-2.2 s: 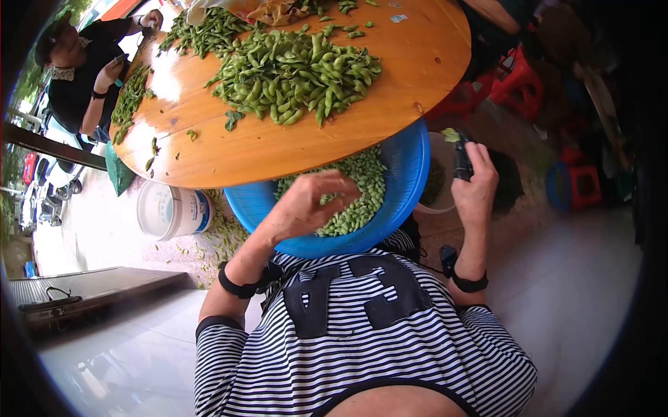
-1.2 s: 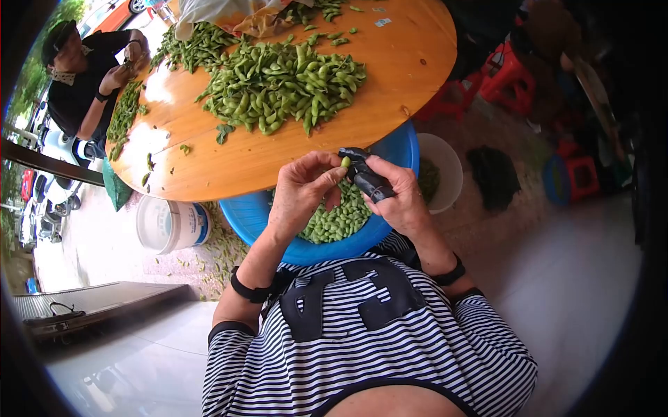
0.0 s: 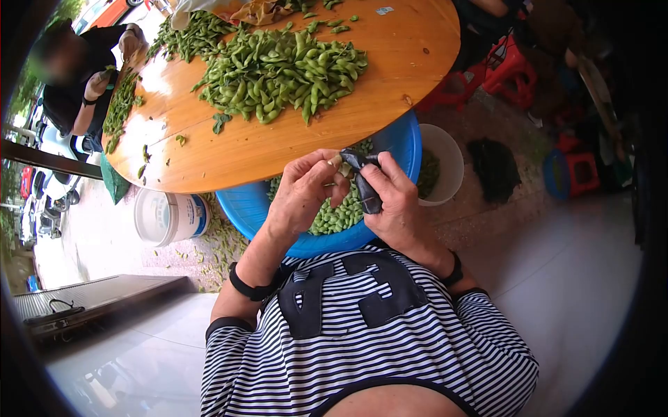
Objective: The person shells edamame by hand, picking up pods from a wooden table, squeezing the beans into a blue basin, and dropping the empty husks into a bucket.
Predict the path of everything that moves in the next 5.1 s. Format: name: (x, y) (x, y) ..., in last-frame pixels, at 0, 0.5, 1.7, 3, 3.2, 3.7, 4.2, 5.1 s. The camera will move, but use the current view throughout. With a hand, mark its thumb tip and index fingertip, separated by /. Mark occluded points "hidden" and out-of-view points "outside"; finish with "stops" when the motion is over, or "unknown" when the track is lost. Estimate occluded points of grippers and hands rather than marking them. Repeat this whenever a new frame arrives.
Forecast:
dark green leaf scrap: (220, 122) (220, 122) (163, 126) stops
left hand: (334, 157)/(349, 162) (339, 171)/(353, 158) (177, 139)/(167, 126) (337, 166)/(336, 166) (341, 171)/(337, 168) (351, 177)/(348, 172) (333, 163)/(340, 173) (345, 188)/(353, 181)
right hand: (369, 197)/(360, 167) (374, 186)/(367, 159) (460, 162)/(463, 140) (382, 185)/(355, 176) (382, 183)/(357, 174) (378, 187)/(355, 172) (373, 183)/(359, 167) (384, 178)/(376, 155)

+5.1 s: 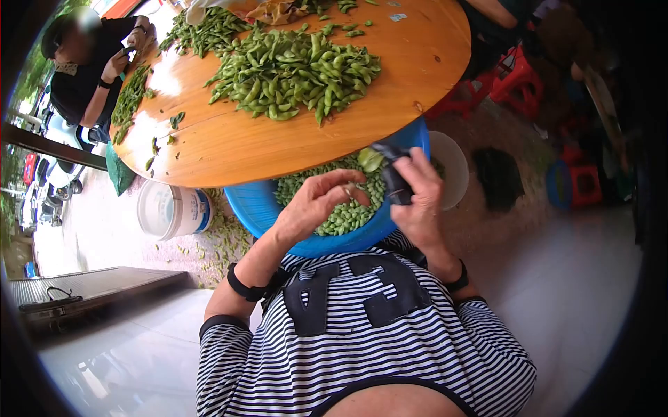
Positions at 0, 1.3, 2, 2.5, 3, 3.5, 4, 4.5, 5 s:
green edamame pod: hidden (354, 170) (356, 177) (349, 172) (344, 176) (469, 129) hidden hidden hidden
green edamame pod: hidden hidden hidden hidden hidden hidden (208, 78) (348, 161) (355, 169)
left hand: (355, 190)/(364, 183) (346, 176)/(350, 175) (361, 187)/(356, 185) (346, 171)/(344, 174) (344, 181)/(353, 180) (267, 140)/(282, 131) (202, 82)/(202, 77) (342, 170)/(346, 171) (345, 170)/(349, 178)
right hand: (394, 182)/(388, 159) (382, 197)/(363, 185) (381, 198)/(364, 179) (379, 190)/(367, 172) (372, 197)/(362, 176) (484, 163)/(488, 143) (464, 163)/(463, 145) (382, 195)/(361, 182) (385, 190)/(362, 178)

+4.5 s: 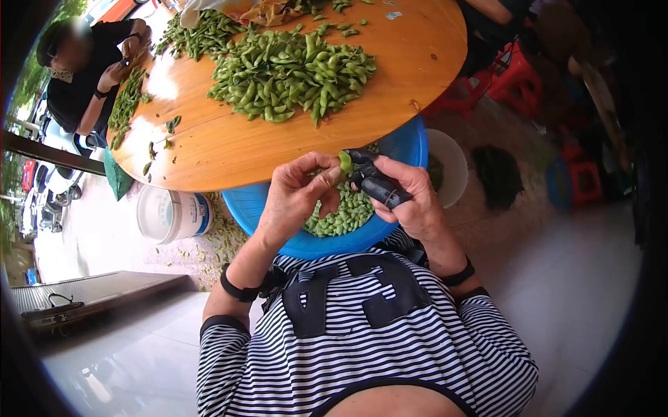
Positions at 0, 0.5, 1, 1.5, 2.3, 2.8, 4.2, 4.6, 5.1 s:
green edamame pod: (344, 162) (352, 170) (347, 167) (343, 173) (342, 173) (437, 132) hidden hidden hidden
green edamame pod: hidden hidden hidden hidden hidden hidden (283, 125) (354, 151) (356, 163)
left hand: (338, 171)/(343, 172) (342, 171)/(346, 179) (344, 175)/(340, 179) (339, 171)/(348, 177) (340, 178)/(344, 171) (331, 218)/(342, 215) (273, 132)/(271, 121) (347, 160)/(343, 158) (353, 178)/(339, 175)
right hand: (379, 196)/(358, 183) (383, 191)/(359, 179) (369, 190)/(358, 174) (371, 191)/(363, 174) (368, 189)/(360, 170) (456, 156)/(458, 140) (396, 183)/(383, 167) (380, 187)/(358, 175) (386, 190)/(364, 177)

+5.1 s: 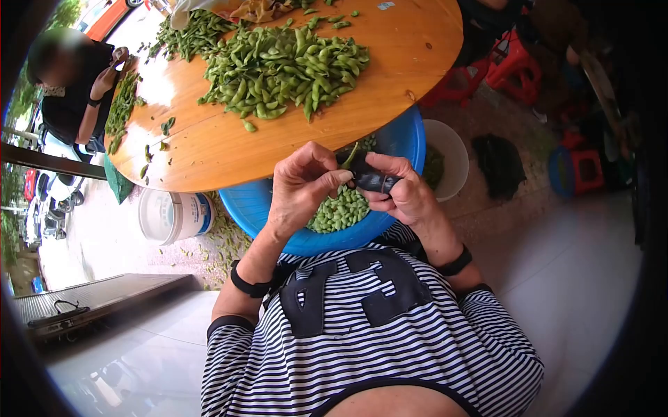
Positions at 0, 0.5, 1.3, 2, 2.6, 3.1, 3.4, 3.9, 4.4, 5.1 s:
green edamame pod: (350, 157) (347, 160) (342, 161) (458, 130) hidden hidden hidden hidden hidden hidden
short green edamame pod: (249, 126) (249, 126) (249, 126) (249, 126) (309, 151) (347, 163) (348, 168) (350, 181) (346, 180) hidden
left hand: (346, 173)/(332, 170) (350, 168)/(335, 162) (330, 165)/(345, 157) (286, 172)/(295, 161) (310, 154)/(308, 154) (342, 172)/(335, 160) (341, 176)/(334, 154) (351, 191)/(350, 167) (336, 186)/(349, 163) (192, 102)/(194, 90)
right hand: (381, 184)/(358, 171) (370, 189)/(354, 173) (369, 193)/(360, 163) (475, 152)/(476, 128) (380, 180)/(369, 160) (382, 193)/(362, 183) (379, 192)/(363, 187) (386, 197)/(364, 188) (372, 197)/(362, 176) (485, 161)/(489, 133)

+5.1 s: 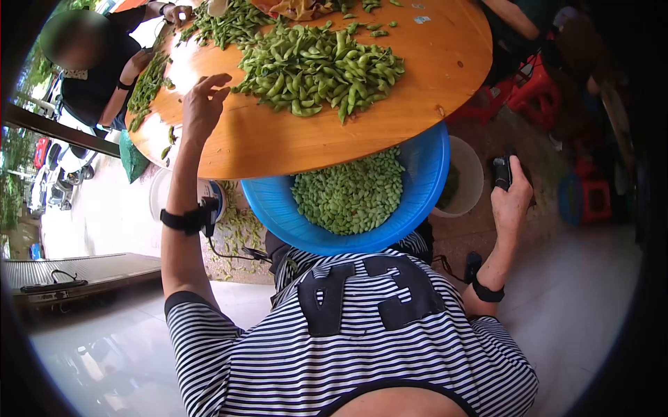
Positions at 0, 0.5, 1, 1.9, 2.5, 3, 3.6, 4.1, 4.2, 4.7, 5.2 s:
green edamame pod: hidden (240, 91) (316, 124) (379, 172) (374, 171) (369, 167) (368, 162) (377, 163) (375, 162) (391, 165) (380, 167)
left hand: (225, 90)/(229, 78) (239, 89)/(241, 91) (301, 132)/(299, 126) (367, 180)/(365, 184) (369, 177)/(374, 161) (363, 171)/(382, 158) (368, 162)/(384, 158) (370, 167)/(377, 177) (371, 169)/(377, 178) (380, 178)/(373, 186) (381, 179)/(375, 189)
right hand: (504, 181)/(510, 155) (455, 168)/(454, 153) (416, 188)/(407, 167) (413, 191)/(387, 176) (399, 195)/(390, 175) (384, 197)/(384, 172) (386, 195)/(386, 165) (413, 184)/(392, 169) (404, 181)/(389, 167) (398, 183)/(392, 161) (397, 186)/(386, 167)

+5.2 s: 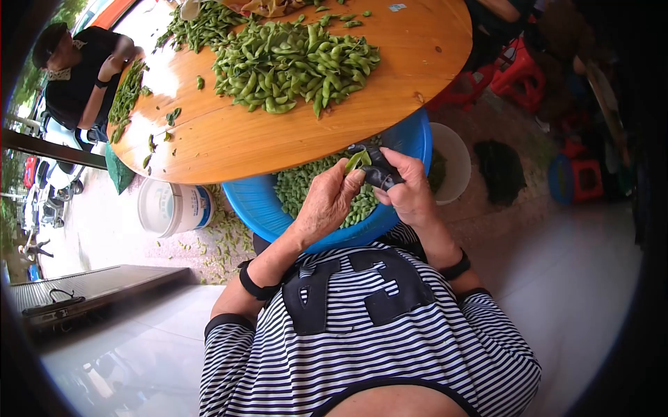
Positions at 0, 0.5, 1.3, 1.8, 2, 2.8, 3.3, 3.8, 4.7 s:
green edamame pod: (358, 160) (356, 157) (408, 141) hidden hidden hidden hidden hidden hidden
small green edamame pod: (199, 82) (199, 82) (199, 82) (199, 82) (199, 82) (283, 120) (350, 156) (353, 163) (357, 159)
left hand: (361, 172)/(356, 182) (354, 164)/(364, 178) (354, 196)/(364, 197) (327, 168)/(354, 175) (307, 179)/(319, 162) (241, 111)/(247, 97) (349, 166)/(346, 166) (349, 171)/(342, 172) (356, 171)/(344, 169)
right hand: (377, 177)/(365, 159) (384, 172)/(364, 156) (419, 159)/(415, 138) (485, 155)/(491, 136) (487, 158)/(492, 139) (427, 169)/(416, 137) (378, 182)/(363, 178) (382, 186)/(363, 176) (385, 187)/(366, 182)

